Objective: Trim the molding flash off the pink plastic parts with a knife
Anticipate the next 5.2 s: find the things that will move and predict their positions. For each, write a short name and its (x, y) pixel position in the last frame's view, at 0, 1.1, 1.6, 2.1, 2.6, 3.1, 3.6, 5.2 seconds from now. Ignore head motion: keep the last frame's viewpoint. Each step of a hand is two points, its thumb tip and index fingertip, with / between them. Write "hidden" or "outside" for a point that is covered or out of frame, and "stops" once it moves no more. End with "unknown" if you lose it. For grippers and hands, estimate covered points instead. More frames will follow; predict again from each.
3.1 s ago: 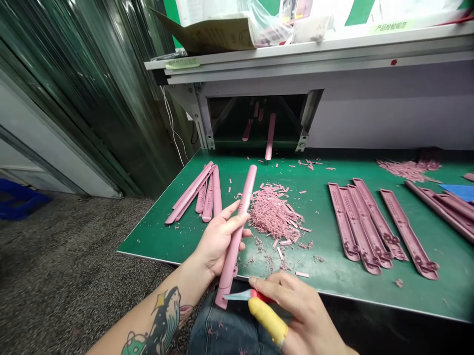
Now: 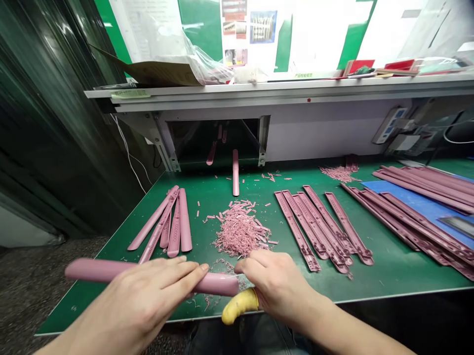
red-handled trimming knife: (244, 279) (250, 256) (236, 252) (234, 254) (231, 256) (233, 255) (234, 254) (259, 331)
long pink plastic shell: (152, 276) hidden (210, 310) (189, 286) (209, 320) (195, 304) (210, 304) (175, 274)
right hand: (228, 300)/(241, 277) (254, 263)/(240, 252) (220, 265)/(242, 263) unknown

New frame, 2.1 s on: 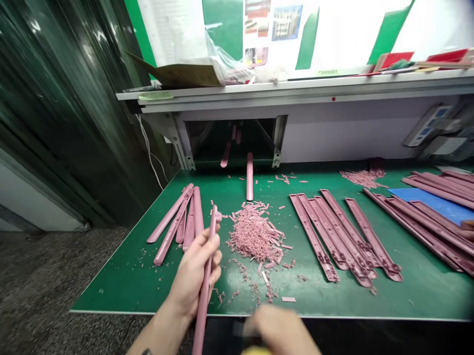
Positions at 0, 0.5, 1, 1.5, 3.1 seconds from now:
red-handled trimming knife: (249, 254) (246, 256) (247, 255) (249, 254) (275, 335)
long pink plastic shell: (205, 281) (225, 316) (210, 299) (225, 301) (192, 269)
left hand: (216, 231)/(219, 226) (235, 270)/(236, 258) (219, 237)/(224, 229) (230, 271)/(237, 259) unknown

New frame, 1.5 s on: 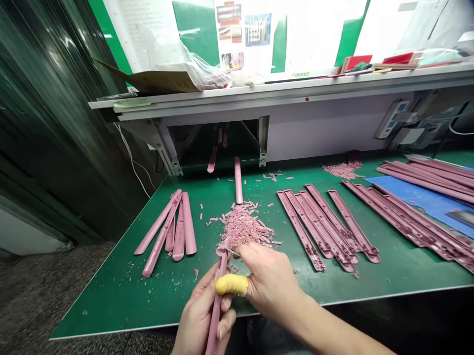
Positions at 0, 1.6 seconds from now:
red-handled trimming knife: (238, 255) (265, 332)
long pink plastic shell: (217, 306) (180, 277)
right hand: (223, 271)/(242, 267) (230, 339)/(232, 333)

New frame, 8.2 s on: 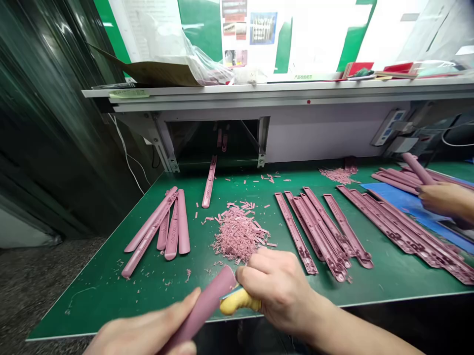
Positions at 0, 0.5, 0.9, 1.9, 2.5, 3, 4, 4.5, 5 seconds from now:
red-handled trimming knife: (237, 290) (245, 283) (236, 255) hidden (233, 256) (229, 283) (221, 347) (215, 334) (264, 315)
long pink plastic shell: hidden (172, 307) (204, 306) (185, 293) (206, 318) (181, 313) (150, 295) (119, 311) (167, 288)
right hand: (233, 288)/(248, 287) (240, 283)/(241, 280) (238, 267)/(229, 263) (220, 347)/(227, 314) (215, 271)/(237, 264) unknown

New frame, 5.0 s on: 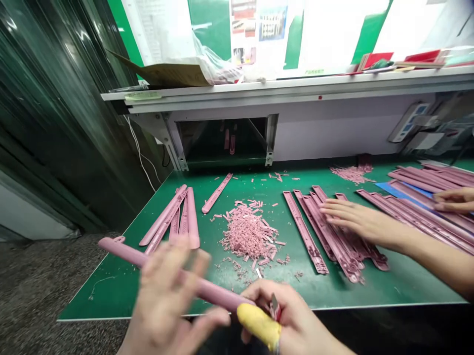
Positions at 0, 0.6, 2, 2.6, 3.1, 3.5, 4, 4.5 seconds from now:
red-handled trimming knife: (275, 309) (245, 300) (241, 295) (381, 291) (381, 285) (330, 294) (265, 304) hidden
long pink plastic shell: (181, 278) (181, 253) hidden (317, 208) (271, 256) (170, 263) (202, 250) hidden
long pink plastic shell: (217, 193) (217, 193) (217, 193) (217, 193) (217, 193) (217, 193) (217, 193) (222, 184)
left hand: (220, 302)/(228, 268) (191, 299)/(238, 287) unknown
right hand: (236, 320)/(238, 323) (229, 334)/(251, 306) (240, 290)/(252, 298) (330, 275)/(326, 267) (370, 275)/(334, 291) unknown

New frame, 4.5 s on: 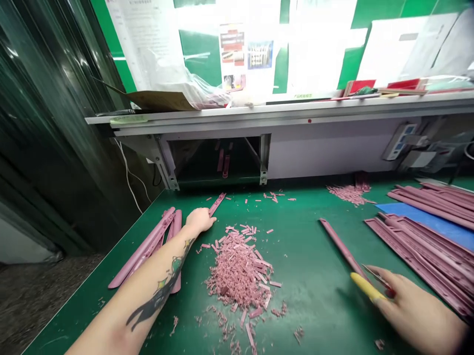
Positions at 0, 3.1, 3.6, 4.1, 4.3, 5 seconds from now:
red-handled trimming knife: hidden (232, 306) (222, 306) (220, 347) outside (261, 282)
long pink plastic shell: (211, 210) outside outside (179, 352) outside outside
left hand: (222, 210)/(220, 207) (188, 337)/(196, 318) (195, 354)/(206, 331) (187, 284)/(193, 268) (193, 295)/(201, 275) (213, 346)/(218, 319)

